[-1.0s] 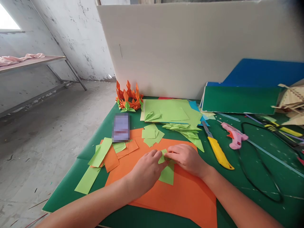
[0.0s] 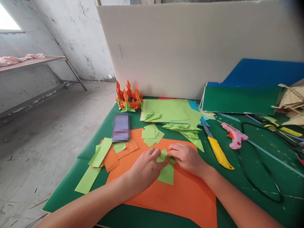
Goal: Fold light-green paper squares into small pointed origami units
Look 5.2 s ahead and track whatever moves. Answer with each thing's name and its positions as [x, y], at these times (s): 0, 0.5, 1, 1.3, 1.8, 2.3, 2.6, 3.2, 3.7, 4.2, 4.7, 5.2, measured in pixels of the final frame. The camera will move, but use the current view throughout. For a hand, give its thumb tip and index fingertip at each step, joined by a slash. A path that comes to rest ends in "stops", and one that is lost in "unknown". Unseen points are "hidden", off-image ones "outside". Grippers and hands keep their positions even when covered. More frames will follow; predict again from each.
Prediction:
left hand: [159, 167]/[168, 163] [160, 168]/[167, 163] [159, 167]/[168, 163] [160, 168]/[168, 164] [158, 172]/[159, 172] [158, 168]/[161, 167] [160, 169]/[165, 166] [159, 169]/[163, 164] [158, 168]/[162, 165] [157, 170]/[159, 169] [154, 170]/[156, 170] [156, 170]/[157, 172]

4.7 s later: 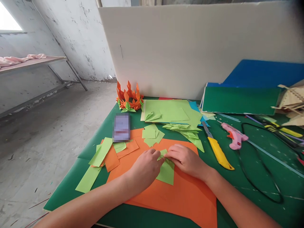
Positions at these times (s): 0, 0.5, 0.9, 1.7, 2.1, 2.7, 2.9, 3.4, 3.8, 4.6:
left hand: [154, 170]/[156, 170] [156, 170]/[157, 172] [154, 172]/[152, 176] [161, 163]/[165, 165] [159, 157]/[165, 160] [161, 157]/[164, 161] [162, 159]/[164, 162] [160, 157]/[163, 160] [159, 157]/[164, 159] [158, 157]/[163, 156]
right hand: [169, 156]/[166, 160] [170, 156]/[166, 160] [171, 156]/[169, 159] [171, 162]/[173, 160] [170, 160]/[166, 161] [169, 160]/[168, 162] [168, 158]/[169, 163] [167, 156]/[168, 160] [167, 156]/[166, 160] [167, 155]/[167, 157]

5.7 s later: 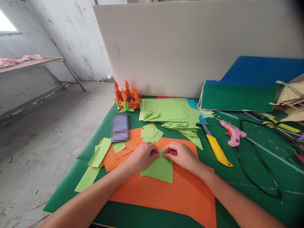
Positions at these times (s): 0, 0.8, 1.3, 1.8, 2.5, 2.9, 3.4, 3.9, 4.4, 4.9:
left hand: [157, 154]/[157, 157] [158, 154]/[157, 157] [145, 161]/[147, 170] [153, 159]/[154, 167] [151, 158]/[149, 169] [154, 155]/[155, 157] [158, 156]/[157, 158] [162, 152]/[160, 155] [162, 149]/[160, 152] [156, 152]/[157, 154]

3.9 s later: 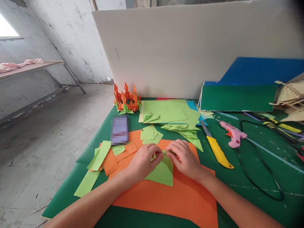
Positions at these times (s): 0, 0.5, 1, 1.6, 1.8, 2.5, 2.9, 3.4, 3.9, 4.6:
left hand: [162, 154]/[160, 157] [162, 151]/[160, 155] [156, 155]/[157, 157] [162, 150]/[160, 150] [164, 152]/[161, 153] [165, 161]/[160, 160] [160, 153]/[158, 157] [159, 149]/[156, 153] [163, 146]/[156, 152] [160, 154]/[165, 150]
right hand: [167, 151]/[169, 156] [168, 152]/[172, 158] [167, 156]/[171, 162] [169, 153]/[174, 159] [168, 155]/[173, 160] [166, 158]/[171, 163] [164, 153]/[165, 158] [166, 154]/[166, 147] [166, 155]/[169, 146] [170, 147]/[171, 153]

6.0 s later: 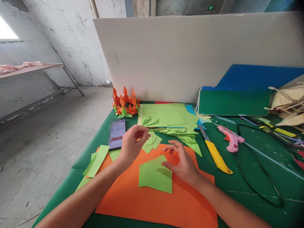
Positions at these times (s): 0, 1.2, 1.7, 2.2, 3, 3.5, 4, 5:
small folded light-green paper unit: [152, 130] [153, 122] stops
light-green paper square: [157, 175] [160, 164] [159, 164] [160, 160] [161, 154] [161, 156] [163, 161] [160, 163]
left hand: [147, 132]/[146, 132] [159, 171]/[160, 158] [158, 164]/[158, 145] [159, 157]/[157, 154] [159, 155]/[159, 152] [163, 159]/[159, 162] [165, 161]/[163, 156] [158, 162]/[161, 162]
right hand: [163, 162]/[168, 145] [165, 166]/[160, 155] [169, 154]/[169, 146] [171, 153]/[169, 147] [168, 158]/[165, 157] [169, 156]/[170, 159] [170, 154]/[175, 150] [169, 154]/[165, 153]

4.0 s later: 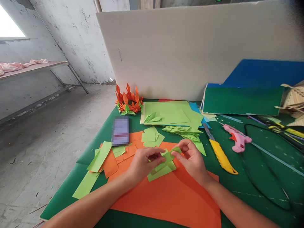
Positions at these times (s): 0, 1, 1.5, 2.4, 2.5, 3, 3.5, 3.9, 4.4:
light-green paper square: [166, 158] [162, 161] [161, 162] [161, 163] [162, 163] [163, 160] [164, 161] [163, 161] [163, 164]
left hand: [167, 159]/[165, 154] [160, 160]/[163, 160] [160, 160]/[163, 163] [160, 161]/[161, 168] [160, 161]/[160, 168] [159, 162]/[160, 168] [159, 162]/[161, 167] [160, 162]/[161, 163] [161, 156]/[159, 156]
right hand: [173, 152]/[178, 148] [172, 152]/[168, 151] [167, 159]/[163, 161] [168, 160]/[162, 160] [168, 161]/[163, 161] [166, 175]/[161, 173] [171, 159]/[176, 166] [174, 155]/[171, 152] [169, 162]/[165, 166]

